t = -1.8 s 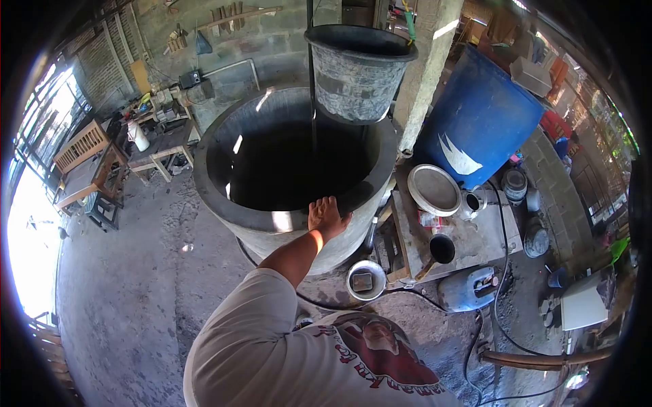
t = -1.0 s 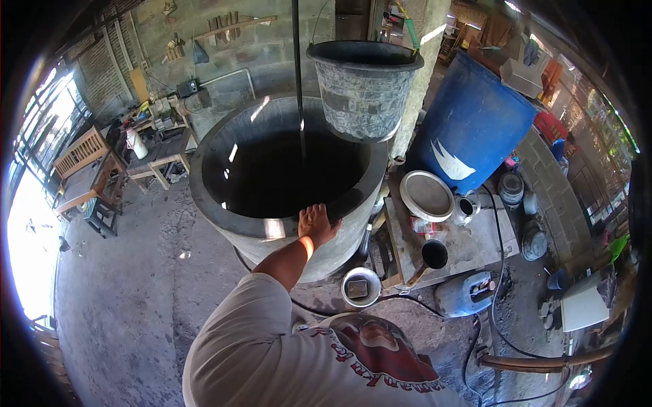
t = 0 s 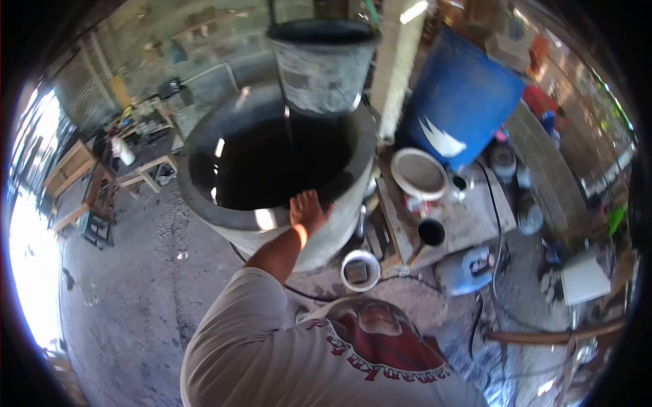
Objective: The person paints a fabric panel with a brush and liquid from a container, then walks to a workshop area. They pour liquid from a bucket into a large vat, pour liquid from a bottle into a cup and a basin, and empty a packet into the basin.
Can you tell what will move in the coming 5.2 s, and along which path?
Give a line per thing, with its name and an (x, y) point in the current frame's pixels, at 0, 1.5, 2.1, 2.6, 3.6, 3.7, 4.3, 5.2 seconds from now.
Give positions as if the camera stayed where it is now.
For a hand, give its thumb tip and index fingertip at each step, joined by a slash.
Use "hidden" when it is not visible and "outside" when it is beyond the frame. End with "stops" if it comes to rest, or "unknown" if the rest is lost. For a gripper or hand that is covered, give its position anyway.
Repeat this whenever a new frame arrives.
clear glass bottle: (360, 226) (360, 226) (360, 226) (360, 227) (363, 277) (374, 285) (399, 286) (399, 285)
small white plastic cup: (363, 210) (363, 210) (363, 210) (363, 215) (369, 262) (377, 271) (406, 280) (405, 282)
left hand: (330, 202)/(311, 188) (329, 207)/(319, 190) (300, 222)/(295, 200) (295, 224)/(287, 204) (329, 205)/(322, 184) (331, 209)/(326, 188) (408, 285)/(420, 275) (410, 289)/(420, 276)
right hand: (417, 340)/(417, 341) (354, 237)/(362, 235) (358, 223)/(364, 221) (360, 221)/(366, 219) (361, 270)/(374, 259) (370, 280)/(383, 266) (399, 291)/(408, 271) (400, 297)/(407, 276)

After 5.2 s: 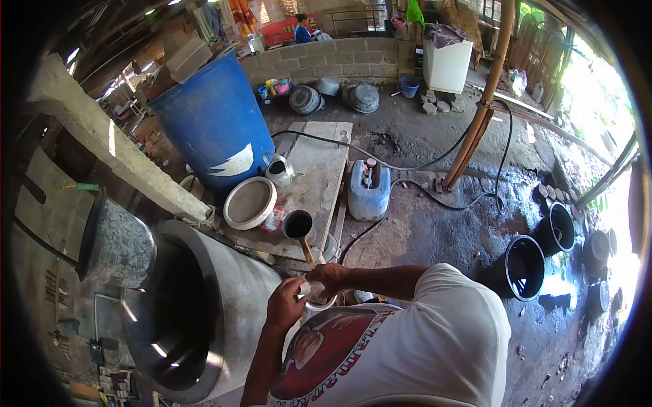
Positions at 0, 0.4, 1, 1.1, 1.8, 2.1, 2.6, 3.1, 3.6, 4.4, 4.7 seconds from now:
clear glass bottle: (318, 286) (317, 288) (311, 284) (313, 283) (309, 262) (309, 257) (305, 252) (302, 252) stops
small white plastic cup: (305, 289) (303, 291) (288, 290) (285, 288) (275, 286) (276, 284) (273, 280) (270, 280) stops
left hand: (308, 292)/(300, 278) (307, 291)/(300, 278) (295, 294)/(284, 284) (290, 295)/(280, 282) (279, 289)/(266, 280) (281, 288)/(267, 279) (278, 285)/(264, 276) (277, 285)/(262, 277) stops
right hand: (324, 295)/(308, 279) (323, 295)/(306, 282) (321, 292)/(304, 275) (321, 290)/(303, 272) (314, 271)/(294, 256) (316, 265)/(297, 252) (313, 255)/(297, 246) (311, 253)/(296, 245) (308, 253)/(292, 246) stops

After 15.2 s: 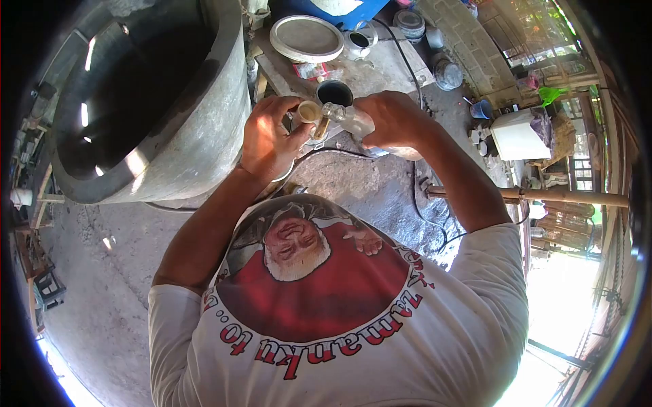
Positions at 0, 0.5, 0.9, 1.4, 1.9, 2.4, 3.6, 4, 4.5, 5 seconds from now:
clear glass bottle: (354, 121) (379, 115) (395, 125) (402, 130) (405, 132) (409, 130) stops
small white plastic cup: (308, 113) (322, 98) (330, 88) (343, 84) stops
left hand: (309, 123)/(302, 101) (318, 105)/(320, 86) (328, 92)/(332, 78) (338, 86)/(348, 75) stops
right hand: (373, 135)/(366, 113) (375, 129)/(381, 108) (389, 134)/(398, 115) (397, 139)/(405, 125) (401, 140)/(409, 128) stops

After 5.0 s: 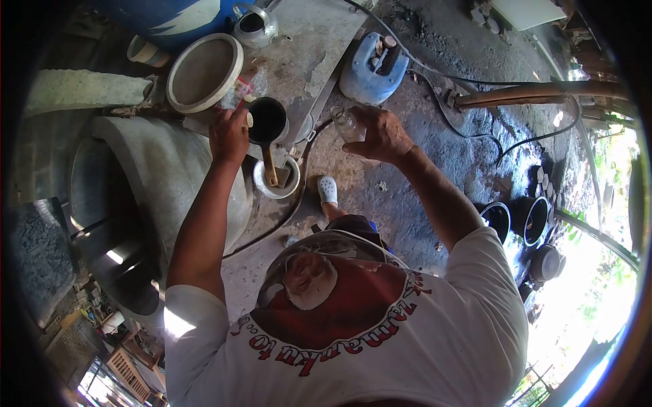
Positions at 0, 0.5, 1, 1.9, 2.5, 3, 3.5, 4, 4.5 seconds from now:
clear glass bottle: (349, 126) (347, 125) (343, 127) (342, 129) (325, 129) (291, 142) (283, 154) (282, 162) (283, 170)
small white plastic cup: (249, 120) (247, 119) (246, 120) (246, 121) (229, 123) (240, 136) (241, 156) (243, 170) (248, 181)
left hand: (245, 121)/(246, 113) (244, 120)/(245, 112) (243, 123)/(244, 110) (244, 123)/(243, 110) (238, 126)/(225, 113) (242, 146)/(228, 123) (238, 162)/(239, 140) (239, 175)/(245, 154) (241, 188)/(251, 167)
right hand: (351, 143)/(354, 118) (350, 142)/(352, 117) (346, 144)/(348, 119) (345, 145)/(348, 120) (330, 149)/(327, 116) (302, 160)/(294, 133) (294, 170)/(288, 143) (296, 176)/(289, 152) (295, 186)/(287, 159)

